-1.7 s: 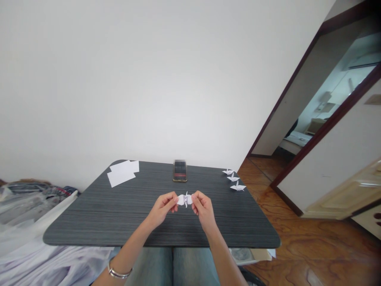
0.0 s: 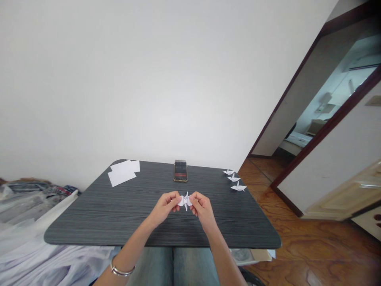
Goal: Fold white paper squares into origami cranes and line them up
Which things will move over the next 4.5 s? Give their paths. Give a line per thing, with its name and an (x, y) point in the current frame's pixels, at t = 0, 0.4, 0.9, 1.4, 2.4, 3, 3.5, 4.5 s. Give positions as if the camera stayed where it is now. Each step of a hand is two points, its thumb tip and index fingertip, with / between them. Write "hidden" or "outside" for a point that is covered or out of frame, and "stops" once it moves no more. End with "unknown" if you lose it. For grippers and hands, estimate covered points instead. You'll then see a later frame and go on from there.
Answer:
white paper crane: (186, 201) (185, 201) (184, 198) (188, 194) (202, 197) (222, 198) (214, 205) (217, 202)
left hand: (183, 198)/(179, 207) (181, 198)/(177, 207) (180, 196)/(176, 205) (170, 189)/(171, 195) (162, 199)/(163, 198) stops
right hand: (189, 196)/(190, 205) (192, 196)/(194, 205) (192, 195)/(194, 206) (198, 195)/(198, 202) (211, 200)/(209, 205) (224, 205)/(229, 208) (220, 206)/(222, 214) (225, 205)/(226, 209)

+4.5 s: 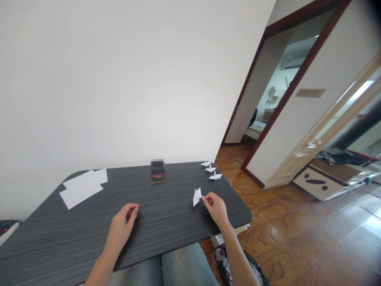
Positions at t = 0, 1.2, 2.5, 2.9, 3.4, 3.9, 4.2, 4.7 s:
white paper crane: (197, 197) (221, 185) stops
right hand: (205, 198)/(206, 202) (227, 188)/(227, 190) (217, 181)/(223, 179) (214, 179)/(219, 178) (213, 175)/(221, 173) (209, 172)/(217, 169) (208, 171)/(216, 169) (214, 172)/(221, 172)

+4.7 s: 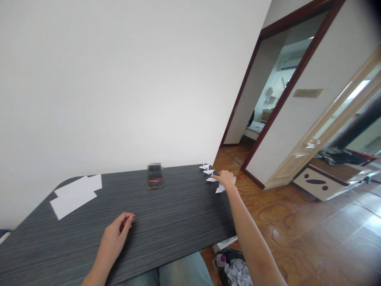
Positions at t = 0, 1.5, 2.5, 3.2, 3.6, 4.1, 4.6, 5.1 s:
left hand: (134, 218)/(135, 218) (133, 218)/(134, 218) (133, 219)/(134, 218) (133, 218)/(134, 218) (135, 220)/(135, 210) (140, 224)/(137, 208) (125, 232)/(117, 216) (81, 223)/(66, 217)
right hand: (213, 176)/(221, 175) (223, 195)/(228, 187) (217, 187)/(221, 181) (221, 187)/(225, 182) (185, 215)/(187, 200) (180, 218)/(184, 202) stops

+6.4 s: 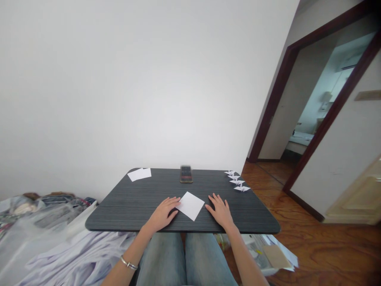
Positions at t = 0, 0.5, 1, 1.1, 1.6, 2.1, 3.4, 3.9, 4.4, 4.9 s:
left hand: (177, 211)/(182, 204) (193, 226)/(195, 206) (184, 212)/(189, 204) (181, 210)/(189, 205) (182, 209)/(190, 205) (181, 204)/(183, 201) (181, 208)/(180, 209) (187, 207)/(188, 205) (187, 207)/(189, 211) (187, 205)/(187, 211)

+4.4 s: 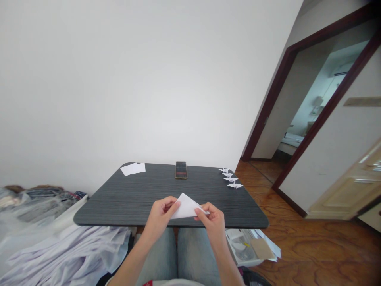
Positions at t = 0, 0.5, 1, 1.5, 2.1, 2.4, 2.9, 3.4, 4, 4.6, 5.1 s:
left hand: (181, 203)/(183, 207) (180, 201)/(181, 207) (183, 205)/(182, 204) (186, 209)/(182, 206) (186, 209)/(183, 202) (184, 206)/(181, 199) stops
right hand: (196, 208)/(200, 216) (198, 207)/(202, 197) (200, 205)/(199, 208) (199, 205)/(198, 208) (201, 204)/(200, 209) (211, 199)/(202, 204) (205, 202)/(202, 208) (201, 204)/(201, 208) (202, 203)/(200, 210) (200, 204)/(199, 209) (200, 205)/(200, 210)

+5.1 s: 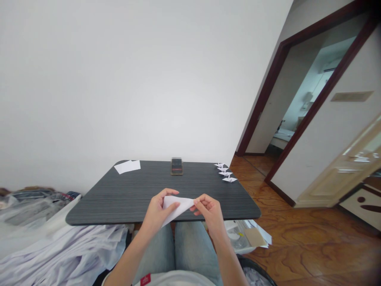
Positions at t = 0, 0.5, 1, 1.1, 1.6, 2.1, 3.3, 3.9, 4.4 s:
white paper square: (177, 207) (177, 205) (175, 192) (177, 194) (181, 192) (177, 193) (191, 200) (199, 200) (198, 204)
left hand: (179, 203)/(178, 195) (179, 203)/(177, 191) (168, 193)/(164, 190) (171, 194)/(167, 193) (166, 191)/(161, 191) (179, 197)/(171, 187) (188, 211)/(191, 207) (181, 205)/(186, 215) (183, 214)/(184, 223)
right hand: (194, 200)/(194, 205) (194, 200)/(193, 204) (189, 201)/(190, 206) (188, 202)/(189, 207) (189, 200)/(188, 204) (185, 203)/(185, 208) (196, 194)/(197, 192) (204, 188)/(203, 191) (202, 190)/(201, 193)

